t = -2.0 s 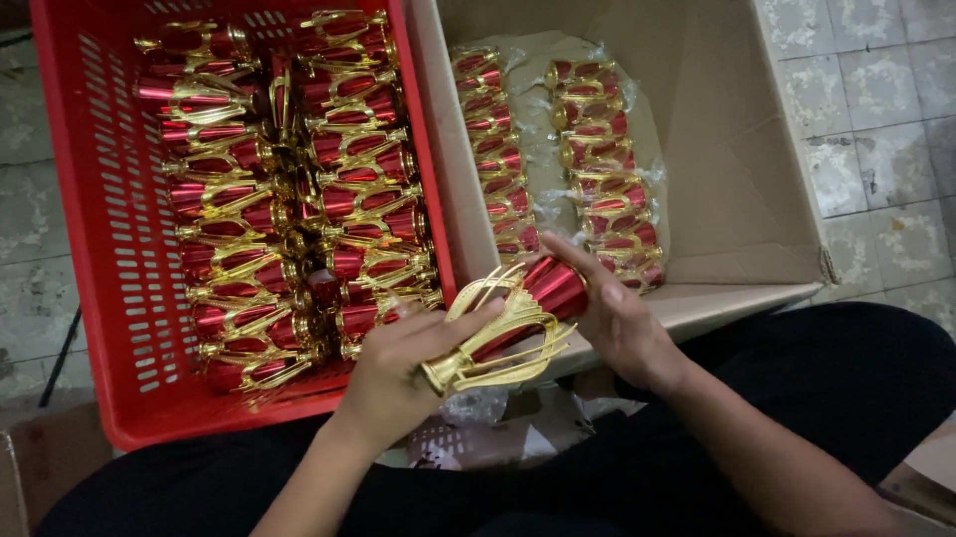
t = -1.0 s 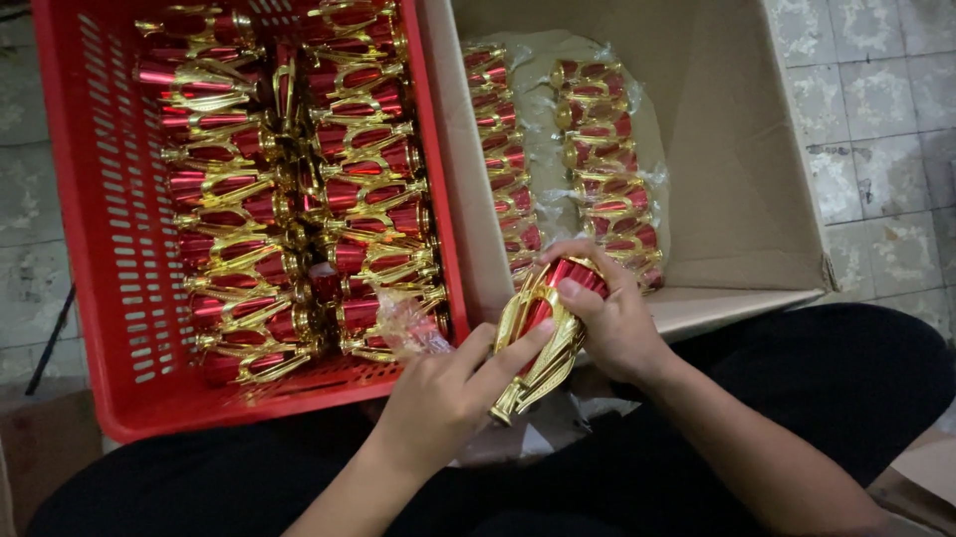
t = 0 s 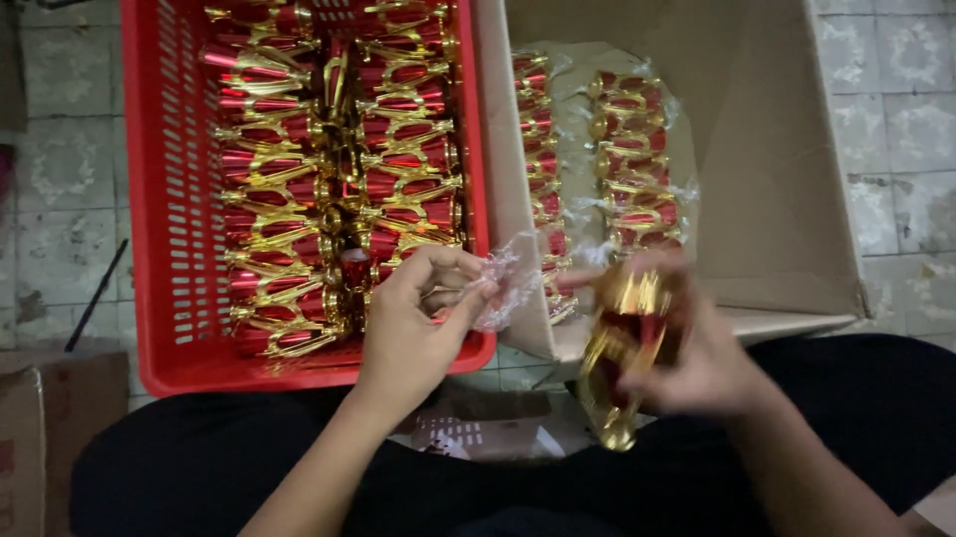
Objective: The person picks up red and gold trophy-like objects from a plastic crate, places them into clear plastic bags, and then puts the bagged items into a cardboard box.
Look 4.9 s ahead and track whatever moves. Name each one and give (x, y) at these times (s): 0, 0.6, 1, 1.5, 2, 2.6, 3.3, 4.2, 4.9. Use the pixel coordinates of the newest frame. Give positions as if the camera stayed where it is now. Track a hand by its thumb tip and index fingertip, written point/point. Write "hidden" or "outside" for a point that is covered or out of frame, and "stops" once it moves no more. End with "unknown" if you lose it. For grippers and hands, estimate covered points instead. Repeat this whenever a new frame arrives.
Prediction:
red and gold trophy: (627, 351) (563, 319) (571, 241) (570, 280) (532, 321) (535, 340) (535, 341) (563, 334) (509, 298)
clear plastic bag: (505, 280) (479, 279) (486, 229) (497, 255) (509, 265) (509, 263) (469, 296) (511, 343) (479, 333)
left hand: (494, 293)/(484, 274) (462, 285)/(467, 254) (473, 238)/(478, 218) (463, 257)/(469, 262) (485, 261)/(496, 265) (505, 288)/(523, 289) (435, 280)/(441, 258) (488, 330)/(529, 266) (453, 315)/(477, 276)
right hand: (609, 383)/(623, 274) (558, 365)/(526, 306) (549, 291)/(541, 243) (559, 313)/(544, 288) (562, 357)/(507, 332) (536, 379)/(503, 354) (545, 386)/(498, 354) (640, 371)/(579, 284) (530, 346)/(556, 310)

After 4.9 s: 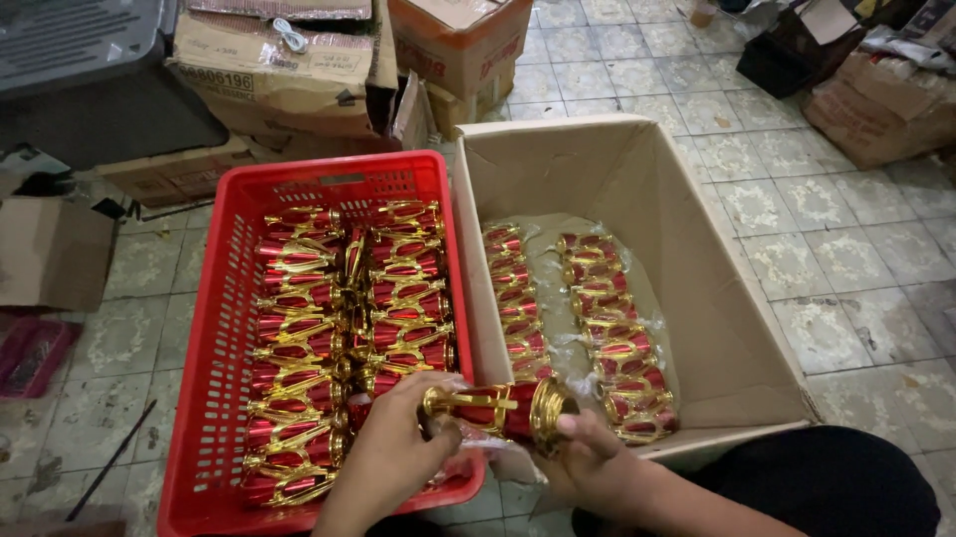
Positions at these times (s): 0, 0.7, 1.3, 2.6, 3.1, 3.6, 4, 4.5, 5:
red and gold trophy: (500, 412) (493, 420) (488, 428) (482, 379) (439, 363) (431, 384) (443, 397) (478, 470) (477, 487)
clear plastic bag: (478, 445) (462, 435) (502, 398) (481, 343) (399, 321) (402, 356) (402, 371) (480, 420) (572, 422)
left hand: (455, 428)/(474, 395) (478, 440)/(499, 394) (494, 447)/(497, 362) (496, 402)/(474, 350) (410, 347)/(409, 314) (404, 371)/(394, 336) (377, 362)/(404, 367) (495, 428)/(511, 445) (575, 526)/(583, 514)
right hand: (525, 458)/(538, 417) (524, 450)/(485, 423) (489, 457)/(486, 398) (488, 372)/(495, 296) (509, 368)/(503, 361) (493, 391)/(492, 388) (497, 403)/(500, 400) (518, 442)/(475, 391) (606, 354)/(610, 371)

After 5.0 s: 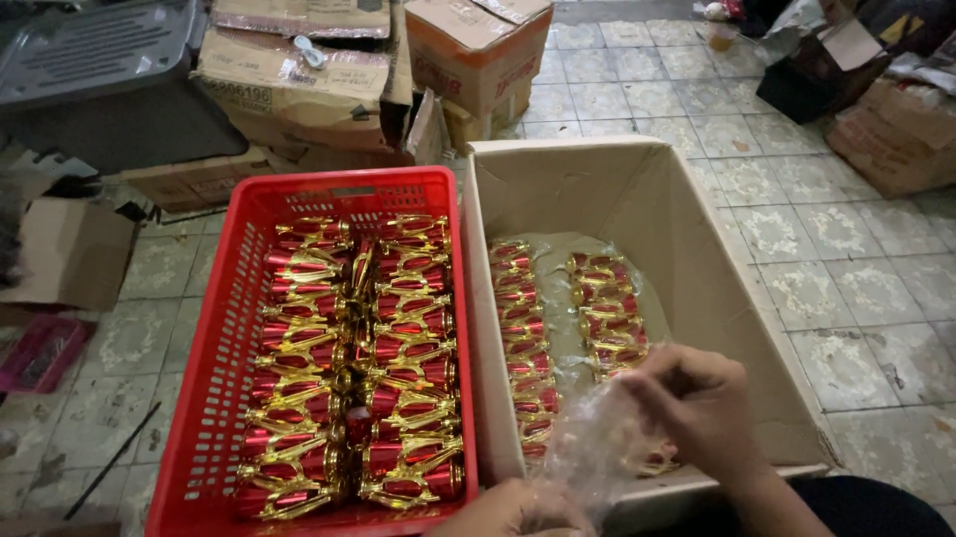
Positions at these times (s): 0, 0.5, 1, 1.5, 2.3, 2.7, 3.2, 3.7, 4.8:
red and gold trophy: (489, 512) (486, 531) outside (481, 492) (475, 397) (473, 360) (505, 429) (505, 427) (519, 413)
clear plastic bag: (590, 447) (574, 453) (531, 454) (526, 525) (546, 502) (472, 381) (503, 414) (506, 423) (515, 392)
left hand: outside (590, 523)/outside (542, 506)/(561, 482) outside/(498, 536) (513, 526)/outside (469, 395)/(465, 396) (477, 428)/(491, 402) (509, 429)/(504, 408) (503, 400)/(492, 404)
right hand: (627, 378)/(631, 396) (562, 401)/(576, 405) (546, 476)/(508, 468) (577, 533)/(555, 525) (575, 471)/(548, 461) (501, 427)/(486, 422) (512, 409)/(490, 399) (510, 399)/(503, 382) (522, 401)/(549, 373)

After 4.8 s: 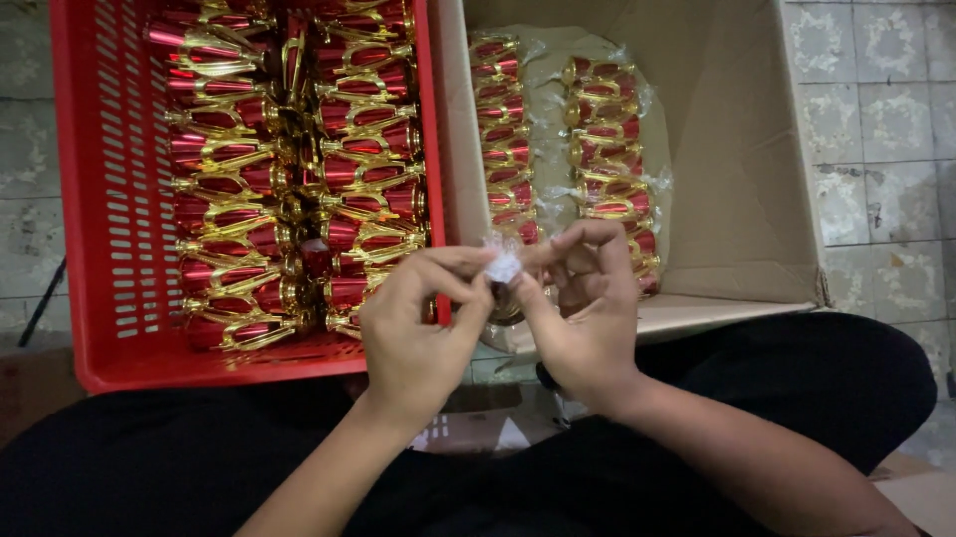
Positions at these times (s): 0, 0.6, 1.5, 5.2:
red and gold trophy: (508, 298) (520, 300) (528, 334) (600, 49)
clear plastic bag: (505, 272) (498, 281) (518, 308) (603, 46)
left hand: (488, 281)/(472, 289) (476, 288)/(458, 291) (527, 326)/(528, 293) (522, 325)/(530, 317)
right hand: (513, 280)/(553, 248) (494, 303)/(490, 288) (531, 297)/(535, 292) (614, 84)/(627, 69)

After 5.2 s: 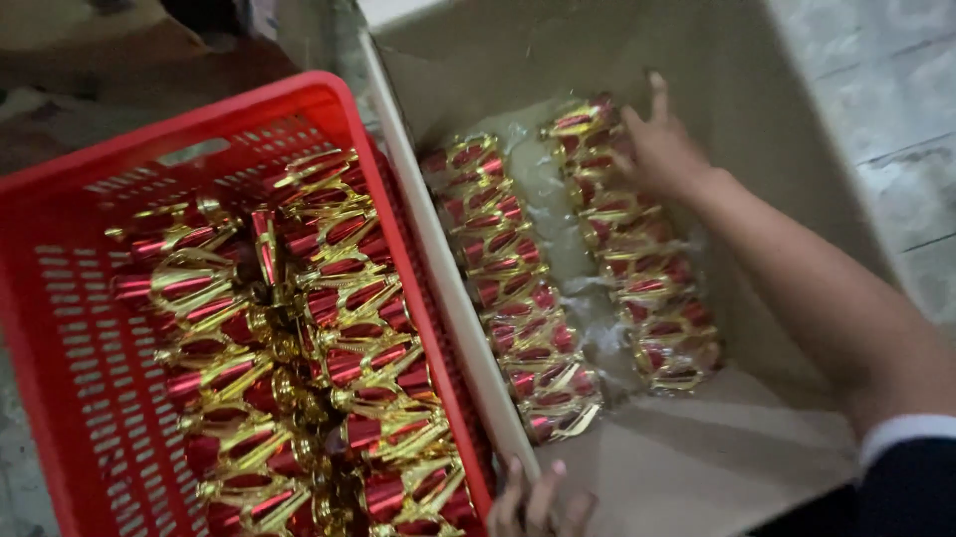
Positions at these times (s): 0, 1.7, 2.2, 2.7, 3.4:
red and gold trophy: (586, 119) (574, 97) stops
clear plastic bag: (589, 116) (578, 94) stops
right hand: (614, 163)/(623, 140) (570, 215)/(564, 181) (580, 200)/(568, 170) (591, 255)/(590, 238) (618, 399)/(593, 349)

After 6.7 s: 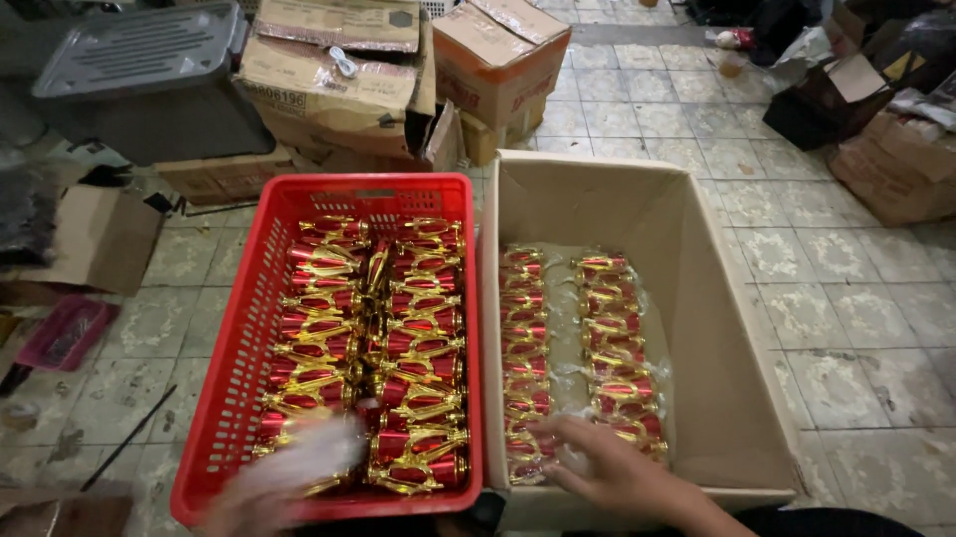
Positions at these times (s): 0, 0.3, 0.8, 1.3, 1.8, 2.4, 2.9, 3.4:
clear plastic bag: (299, 459) (519, 458) (480, 459) (462, 465) (492, 458) (437, 456) (458, 454) (354, 369)
left hand: (344, 480)/(344, 450) (522, 475)/(520, 458) (387, 446)/(396, 437) (361, 440)/(374, 437) (416, 484)/(402, 422) unknown
right hand: (544, 472)/(524, 426) (534, 468)/(524, 437) (555, 443)/(554, 441) (563, 448)/(566, 458) (587, 418)/(585, 433) (578, 417)/(573, 426) (580, 401)/(580, 422) (533, 293)/(524, 280)

